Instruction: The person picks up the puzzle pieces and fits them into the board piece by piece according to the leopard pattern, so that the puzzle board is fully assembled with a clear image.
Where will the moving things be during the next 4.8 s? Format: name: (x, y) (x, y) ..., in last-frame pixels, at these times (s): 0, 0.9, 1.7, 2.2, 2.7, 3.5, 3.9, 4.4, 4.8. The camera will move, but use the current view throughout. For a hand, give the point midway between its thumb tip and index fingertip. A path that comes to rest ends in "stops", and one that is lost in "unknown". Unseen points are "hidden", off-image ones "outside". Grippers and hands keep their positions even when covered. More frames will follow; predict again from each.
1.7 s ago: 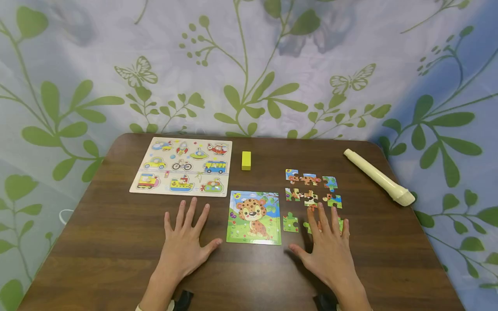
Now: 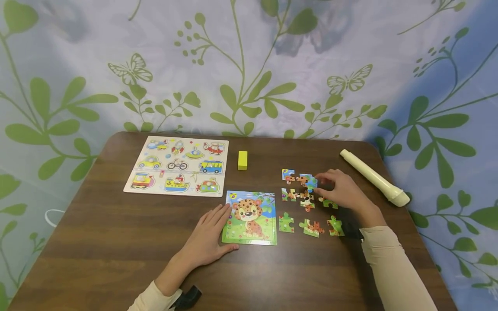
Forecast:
blue corner puzzle piece with leaves: (310, 183) (267, 203) (266, 200) stops
blue and green edge puzzle piece: (328, 203) (328, 203) (328, 203) (328, 203) (330, 201) (268, 215) stops
right hand: (318, 187) (272, 206) (273, 205) (338, 202) (339, 205) (274, 220) (272, 221) stops

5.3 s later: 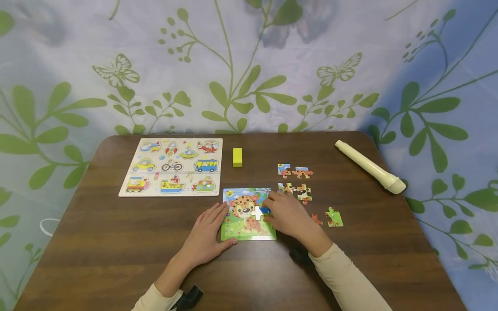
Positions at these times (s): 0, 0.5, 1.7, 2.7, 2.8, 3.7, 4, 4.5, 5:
green corner puzzle piece with leopard tail: (335, 218) (335, 218) (335, 218) (293, 226) (277, 226) (267, 222) stops
right hand: (265, 216) (263, 215) (269, 212) (301, 229) (285, 230) (267, 226) stops

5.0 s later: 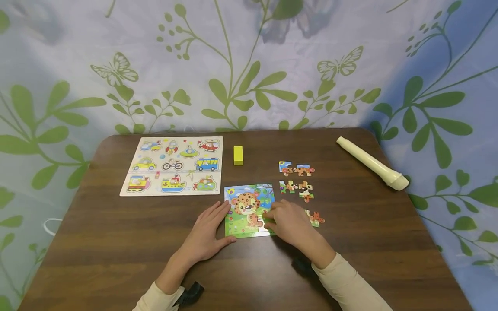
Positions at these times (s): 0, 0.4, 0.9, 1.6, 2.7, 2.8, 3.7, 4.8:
puzzle piece with sky and leopard forehead: (304, 169) (304, 169) (304, 169) (304, 172) (250, 192) stops

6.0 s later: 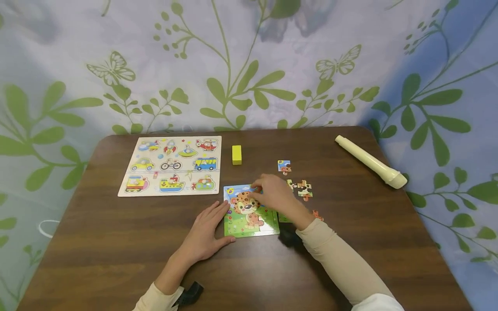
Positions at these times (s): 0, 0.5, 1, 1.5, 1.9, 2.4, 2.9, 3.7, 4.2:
blue corner puzzle piece with yellow logo: (284, 166) (284, 166) (284, 167) (236, 194) (234, 193) stops

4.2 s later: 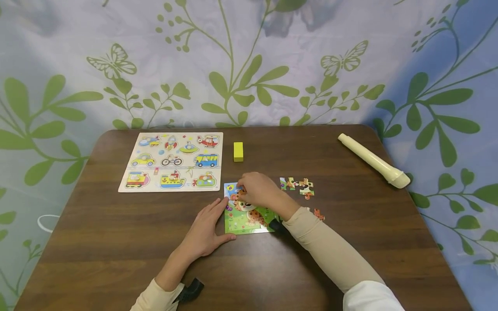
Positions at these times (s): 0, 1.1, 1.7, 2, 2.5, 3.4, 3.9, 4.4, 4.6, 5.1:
edge puzzle piece with leopard cheek: (287, 183) (287, 183) (287, 183) (288, 183) (237, 207) stops
puzzle piece with leopard face: (307, 187) (307, 187) (307, 187) (307, 187) (307, 187) (307, 187) (307, 187) (303, 191) (301, 189) (249, 201)
right hand: (241, 195) (240, 196) (291, 183) (293, 188) (246, 209) (243, 211) (307, 189) (311, 195) (307, 194) (258, 205)

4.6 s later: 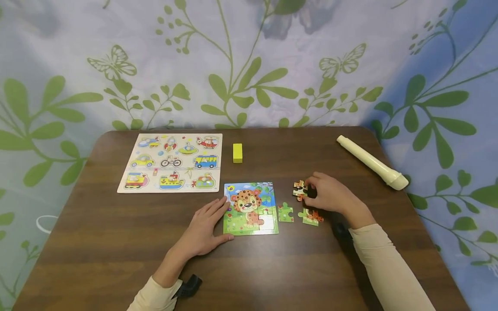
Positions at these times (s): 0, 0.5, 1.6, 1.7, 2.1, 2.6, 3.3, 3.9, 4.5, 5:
puzzle piece with leopard face: (300, 190) (249, 202) (249, 206) stops
puzzle piece with leopard body and grass: (310, 217) (310, 217) (310, 217) (310, 217) (310, 216) (254, 223) (252, 221) stops
green grass corner puzzle piece: (286, 213) (286, 213) (286, 213) (286, 213) (286, 213) hidden hidden hidden (286, 211) (273, 218)
right hand: (306, 195) (257, 206) (275, 206) (295, 209) (319, 223) (266, 227) (259, 226) (259, 226) (291, 217) (280, 221)

